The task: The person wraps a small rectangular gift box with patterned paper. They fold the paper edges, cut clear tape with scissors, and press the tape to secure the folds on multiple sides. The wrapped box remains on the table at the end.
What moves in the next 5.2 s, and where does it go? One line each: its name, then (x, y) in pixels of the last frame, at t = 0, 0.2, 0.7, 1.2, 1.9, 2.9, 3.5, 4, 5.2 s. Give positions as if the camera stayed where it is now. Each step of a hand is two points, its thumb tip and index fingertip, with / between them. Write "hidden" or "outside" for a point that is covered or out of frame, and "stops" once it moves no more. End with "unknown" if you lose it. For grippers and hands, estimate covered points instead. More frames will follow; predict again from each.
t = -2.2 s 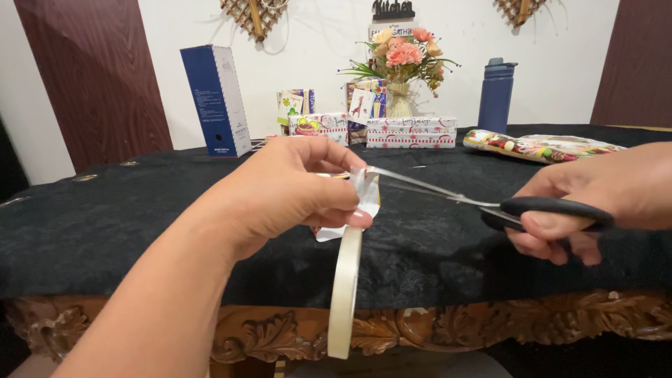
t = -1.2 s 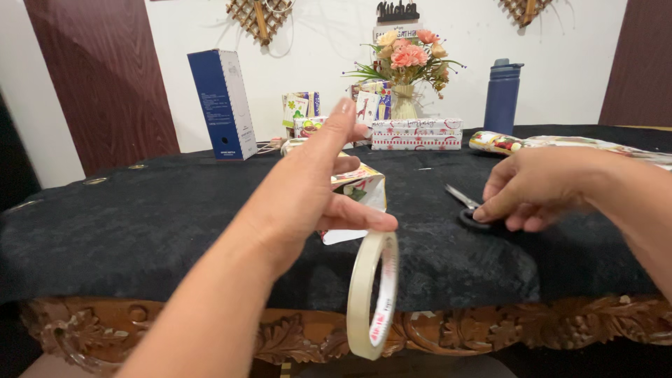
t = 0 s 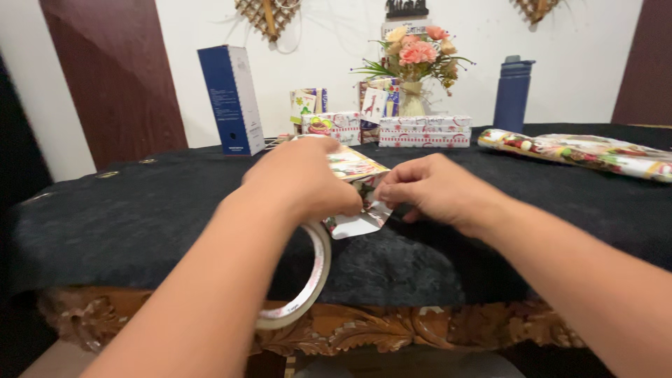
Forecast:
roll of clear tape: (281, 273) (285, 255) (286, 251) (288, 248) (290, 248) (229, 221) (251, 213) (259, 212) (265, 210)
left hand: (351, 207)/(336, 147) (345, 179)/(326, 190) (347, 169)/(326, 184) (344, 171)/(324, 193) (342, 175)/(329, 195) (292, 199)/(271, 186) (342, 217)/(325, 174) (343, 217)/(322, 176) (352, 198)/(328, 172)
right hand: (381, 192)/(379, 199) (372, 201)/(372, 204) (362, 207)/(361, 209) (359, 207)/(365, 208) (353, 206)/(362, 196) (399, 193)/(399, 159) (398, 178)/(410, 178) (375, 219)/(393, 225) (377, 218)/(409, 217)

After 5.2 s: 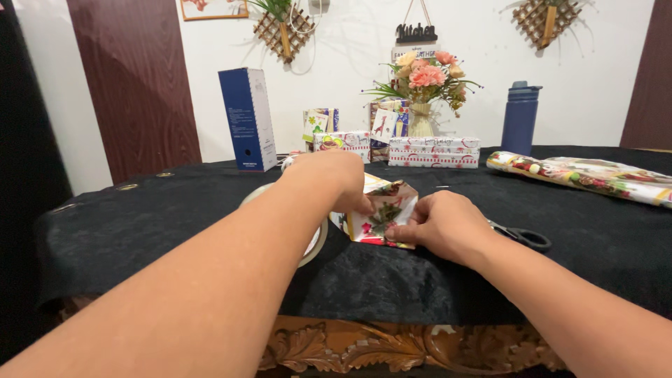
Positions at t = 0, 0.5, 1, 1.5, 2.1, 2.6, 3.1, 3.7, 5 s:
roll of clear tape: (282, 226) (286, 225) (287, 222) (289, 223) (261, 224) (288, 237) (285, 236) (277, 246) (264, 260)
gift box in patterned wrapping paper: (372, 202) (370, 201) (366, 196) (367, 198) (366, 204) (373, 216) (375, 219) (370, 210) (364, 204)
left hand: (366, 217)/(343, 191) (368, 218)/(347, 192) (357, 232)/(357, 201) (362, 235)/(359, 205) (356, 242)/(336, 202) (362, 229)/(349, 206) (371, 212)/(351, 204) (360, 217)/(339, 209) (340, 237)/(357, 214)
right hand: (389, 237)/(420, 236) (388, 237)/(421, 232) (391, 231)/(419, 237) (415, 248)/(435, 243) (378, 223)/(375, 200) (387, 212)/(386, 205) (392, 212)/(406, 212) (372, 190)/(389, 206) (385, 187)/(397, 201)

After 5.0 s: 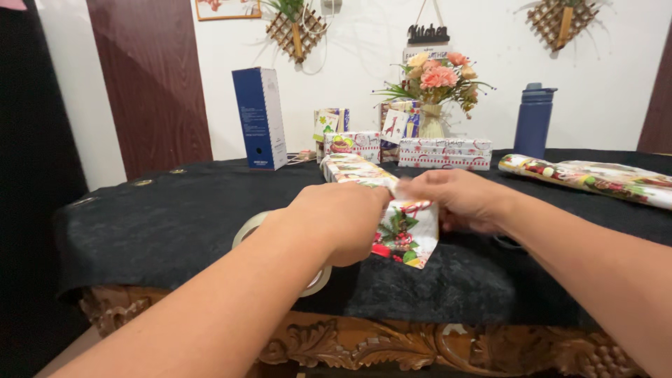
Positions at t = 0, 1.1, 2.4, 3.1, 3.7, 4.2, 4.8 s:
roll of clear tape: (281, 254) (289, 247) (304, 260) (300, 255) (313, 250) (314, 241) (313, 239)
left hand: (357, 234)/(373, 211) (369, 234)/(370, 215) (379, 240)/(386, 197) (387, 238)/(382, 194) (393, 235)/(386, 196) (387, 224)/(378, 186) (381, 227)/(377, 187)
right hand: (400, 185)/(412, 199) (414, 209)/(422, 202) (396, 248)/(423, 202) (403, 248)/(420, 215) (410, 257)/(428, 249) (393, 243)/(411, 241) (392, 230)/(406, 237)

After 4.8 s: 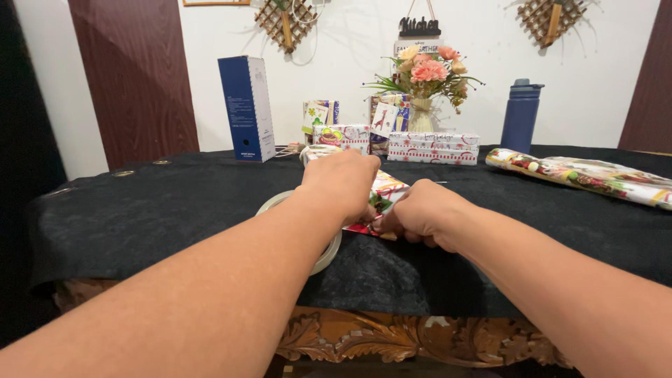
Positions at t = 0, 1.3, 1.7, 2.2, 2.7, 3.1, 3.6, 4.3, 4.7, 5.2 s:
roll of clear tape: (298, 233) (290, 233) (285, 234) (285, 232) (284, 229) (285, 227) (285, 227) (284, 229) (285, 240) (273, 263)
gift box in patterned wrapping paper: (370, 189) (365, 186) (364, 189) (362, 189) (358, 188) (359, 186) (362, 187) (355, 188) (355, 191) (358, 198)
left hand: (368, 221)/(365, 180) (371, 215)/(364, 181) (353, 223)/(361, 184) (359, 218)/(364, 179) (363, 225)/(367, 173) (363, 223)/(365, 176) (368, 227)/(365, 176) (370, 225)/(366, 173) (365, 220)/(363, 177) (352, 235)/(358, 192)
right hand: (379, 225)/(393, 231) (376, 227)/(395, 231) (378, 215)/(386, 225) (374, 226)/(391, 226) (380, 227)/(404, 227) (380, 231)/(404, 230) (378, 252)/(376, 235) (395, 259)/(400, 242) (386, 252)/(391, 249) (364, 238)/(378, 155)

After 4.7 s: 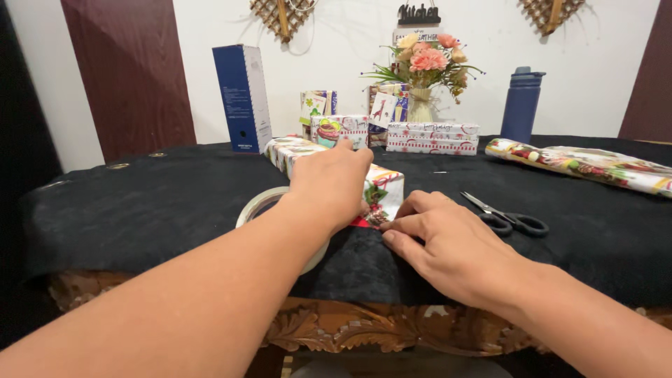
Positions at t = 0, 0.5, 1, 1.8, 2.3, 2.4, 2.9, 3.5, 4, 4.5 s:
roll of clear tape: (282, 231) (271, 253) (259, 252) (273, 249) (390, 232) (387, 235) (399, 224) (410, 254) (414, 259) (423, 265)
gift box in patterned wrapping paper: (353, 181) (355, 188) (356, 184) (361, 192) (362, 186) stops
left hand: (363, 211)/(361, 168) (350, 226)/(356, 182) (343, 230)/(356, 185) (381, 178)/(358, 164) (300, 55)/(337, 90) (308, 54)/(341, 83) (370, 145)/(354, 87) (397, 130)/(383, 96) (409, 154)/(405, 159) (403, 148)/(404, 156)
right hand: (384, 242)/(389, 239) (361, 228)/(376, 145) (382, 221)/(381, 177) (403, 218)/(390, 172) (396, 183)/(374, 181) (397, 171)/(382, 182) (419, 146)/(411, 134) (410, 138)/(404, 145) (473, 138)/(469, 157) (508, 229)/(535, 222)

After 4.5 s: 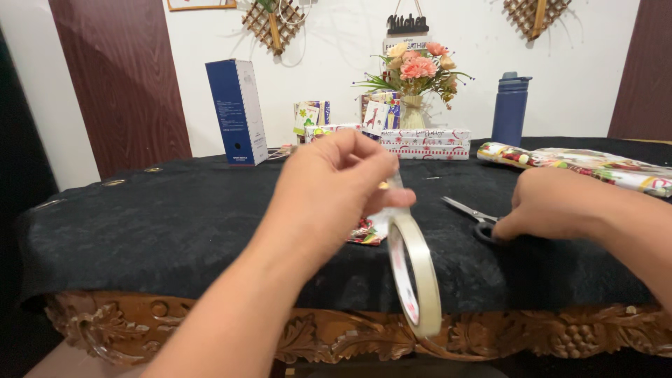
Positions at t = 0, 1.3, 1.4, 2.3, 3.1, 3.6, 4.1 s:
roll of clear tape: (414, 275) (362, 264) (356, 254) (370, 308) (310, 293) (313, 284) (311, 283)
black-handled scissors: (485, 222) (510, 147) (520, 153) hidden hidden (497, 226) (497, 226)
gift box in patterned wrapping paper: (365, 215) (365, 215) (365, 215) (365, 215) (349, 201) (355, 198) (355, 200)
small piece of clear tape: hidden (357, 113) (348, 108) hidden (389, 186) (371, 204) (370, 203)
left hand: (389, 158)/(391, 167) (366, 180)/(359, 119) (353, 152)/(350, 113) (330, 140)/(374, 141) (344, 205)/(312, 177) (353, 210)/(334, 190) (364, 211)/(325, 182)
right hand: (501, 234)/(527, 226) (501, 179)/(524, 186) (500, 173)/(531, 183) (378, 139)/(372, 151) (405, 181)/(397, 188) (393, 210)/(375, 207) (393, 211)/(374, 207)

